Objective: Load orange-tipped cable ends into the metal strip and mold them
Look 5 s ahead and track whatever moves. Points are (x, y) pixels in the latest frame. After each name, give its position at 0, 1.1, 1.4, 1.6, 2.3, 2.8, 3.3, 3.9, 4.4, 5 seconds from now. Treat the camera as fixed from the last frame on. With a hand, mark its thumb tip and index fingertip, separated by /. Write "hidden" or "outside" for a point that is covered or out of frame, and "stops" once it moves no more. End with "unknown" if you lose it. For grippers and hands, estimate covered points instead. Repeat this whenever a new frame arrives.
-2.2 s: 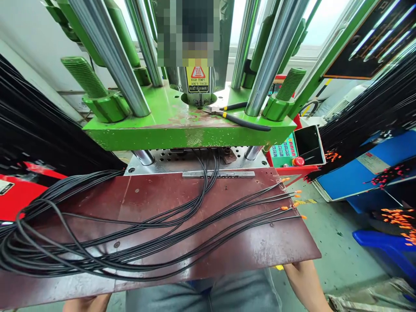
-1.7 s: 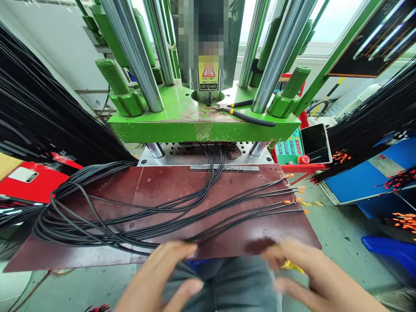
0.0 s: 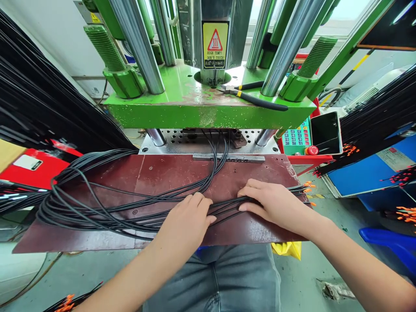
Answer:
slotted metal strip: (229, 157) (229, 157) (229, 157) (229, 157) (229, 157) (231, 159) (260, 184) (259, 183) (259, 183) (251, 181)
bunch of orange-tipped black cables: (222, 209) (262, 258) (223, 229) (233, 237) (229, 247) (229, 243) (230, 254) (234, 255) (230, 255) (226, 257)
left hand: (210, 216)/(211, 209) (288, 292)/(277, 282) (241, 242)/(233, 259) (250, 256)/(237, 269) (240, 196)/(243, 209) (247, 195)/(242, 197) (268, 202)/(260, 208) (266, 199)/(262, 206) (260, 197)/(253, 209) (255, 198)/(248, 208)
right hand: (242, 205)/(240, 201) (254, 219)/(251, 218) (254, 201)/(256, 171) (260, 184)/(257, 162) (241, 188)/(222, 176) (247, 163)/(245, 160) (271, 189)/(260, 193) (269, 191)/(259, 193) (273, 193)/(261, 193) (267, 199)/(256, 191)

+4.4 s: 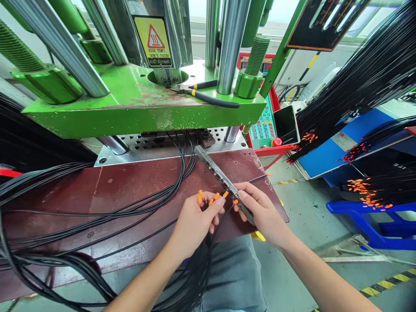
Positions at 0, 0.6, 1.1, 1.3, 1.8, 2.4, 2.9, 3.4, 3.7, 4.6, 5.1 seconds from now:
slotted metal strip: (225, 182) (219, 181) (225, 180) (224, 181) (216, 188) (224, 182) (218, 187) (212, 189) (210, 191) (220, 184) (219, 196)
bunch of orange-tipped black cables: (202, 260) (199, 262) (202, 257) (201, 255) (204, 257) (206, 254) (206, 256) (204, 259) (202, 260) (202, 254) (208, 252)
left hand: (226, 196)/(222, 209) (223, 197)/(218, 209) (216, 196)/(220, 195) (214, 193)/(209, 191) (222, 195)/(216, 209) (201, 183)/(205, 183) (209, 193)/(207, 194) (207, 196)/(207, 199) (207, 198)/(205, 207) (161, 180)/(171, 196) (196, 199)/(195, 196)
right hand: (237, 190)/(229, 191) (234, 196)/(225, 190) (236, 190)/(228, 189) (237, 191)/(228, 190) (233, 199)/(223, 196) (238, 190)/(228, 191) (234, 195)/(224, 195) (231, 201)/(221, 197) (229, 204)/(219, 199) (235, 191)/(225, 190) (233, 201)/(225, 200)

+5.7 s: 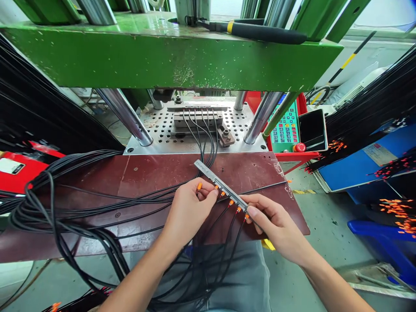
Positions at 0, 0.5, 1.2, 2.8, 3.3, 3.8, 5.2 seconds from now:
slotted metal strip: (229, 192) (235, 190) (232, 192) (218, 188) (218, 188) (218, 188) (199, 133)
bunch of orange-tipped black cables: (217, 258) (217, 257) (218, 258) (211, 221) (211, 221) hidden (199, 199)
bunch of orange-tipped black cables: (205, 159) (205, 159) (205, 159) (197, 160) (201, 152) (161, 186) hidden
slotted metal strip: (198, 108) (198, 108) (198, 108) (198, 108) (203, 117) hidden (209, 154)
left hand: (220, 190)/(216, 194) (207, 187)/(205, 179) (214, 186)/(209, 184) (202, 136)/(207, 138) (203, 129)/(209, 132) (163, 164)/(182, 182) (168, 125)/(168, 131)
right hand: (247, 206)/(236, 199) (252, 199)/(240, 196) (249, 202)/(238, 198) (216, 162)/(215, 155) (214, 103)/(217, 102) unknown

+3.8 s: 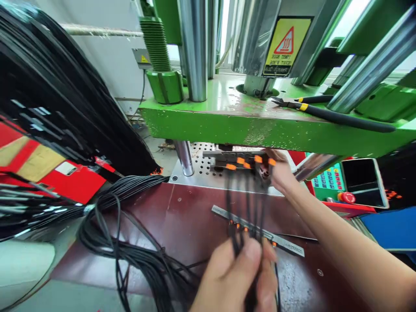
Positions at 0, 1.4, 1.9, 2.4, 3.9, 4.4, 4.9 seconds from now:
slotted metal strip: (257, 231) (243, 170) (237, 147) (237, 149) hidden hidden hidden
bunch of orange-tipped black cables: hidden (257, 253) (240, 215) (243, 213) (170, 193) stops
left hand: (254, 230)/(266, 248) (218, 161)/(216, 165) (221, 141)/(221, 140) (220, 146)/(221, 142) (204, 183)/(200, 173) outside (77, 299)/(78, 279)

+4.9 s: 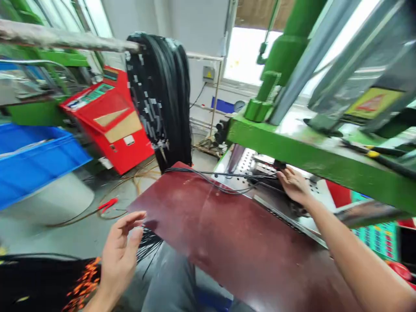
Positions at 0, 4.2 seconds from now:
left hand: (146, 225)/(145, 213) (15, 250)/(28, 231)
right hand: (281, 173)/(280, 171) (102, 235)/(126, 185)

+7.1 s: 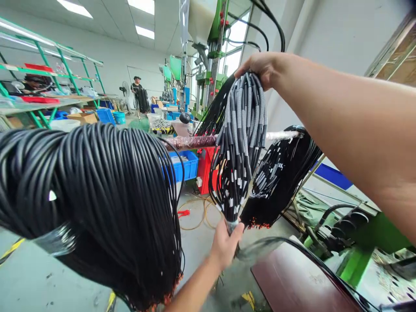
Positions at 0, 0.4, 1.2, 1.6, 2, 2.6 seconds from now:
large tied bundle of black cables with grey sleeves: (239, 143) (225, 153) (217, 147) (214, 145) (203, 150) (199, 156)
left hand: (243, 219)/(241, 220) (246, 184)/(243, 187) unknown
right hand: (239, 71)/(237, 81) (251, 95)/(247, 113) outside outside outside outside

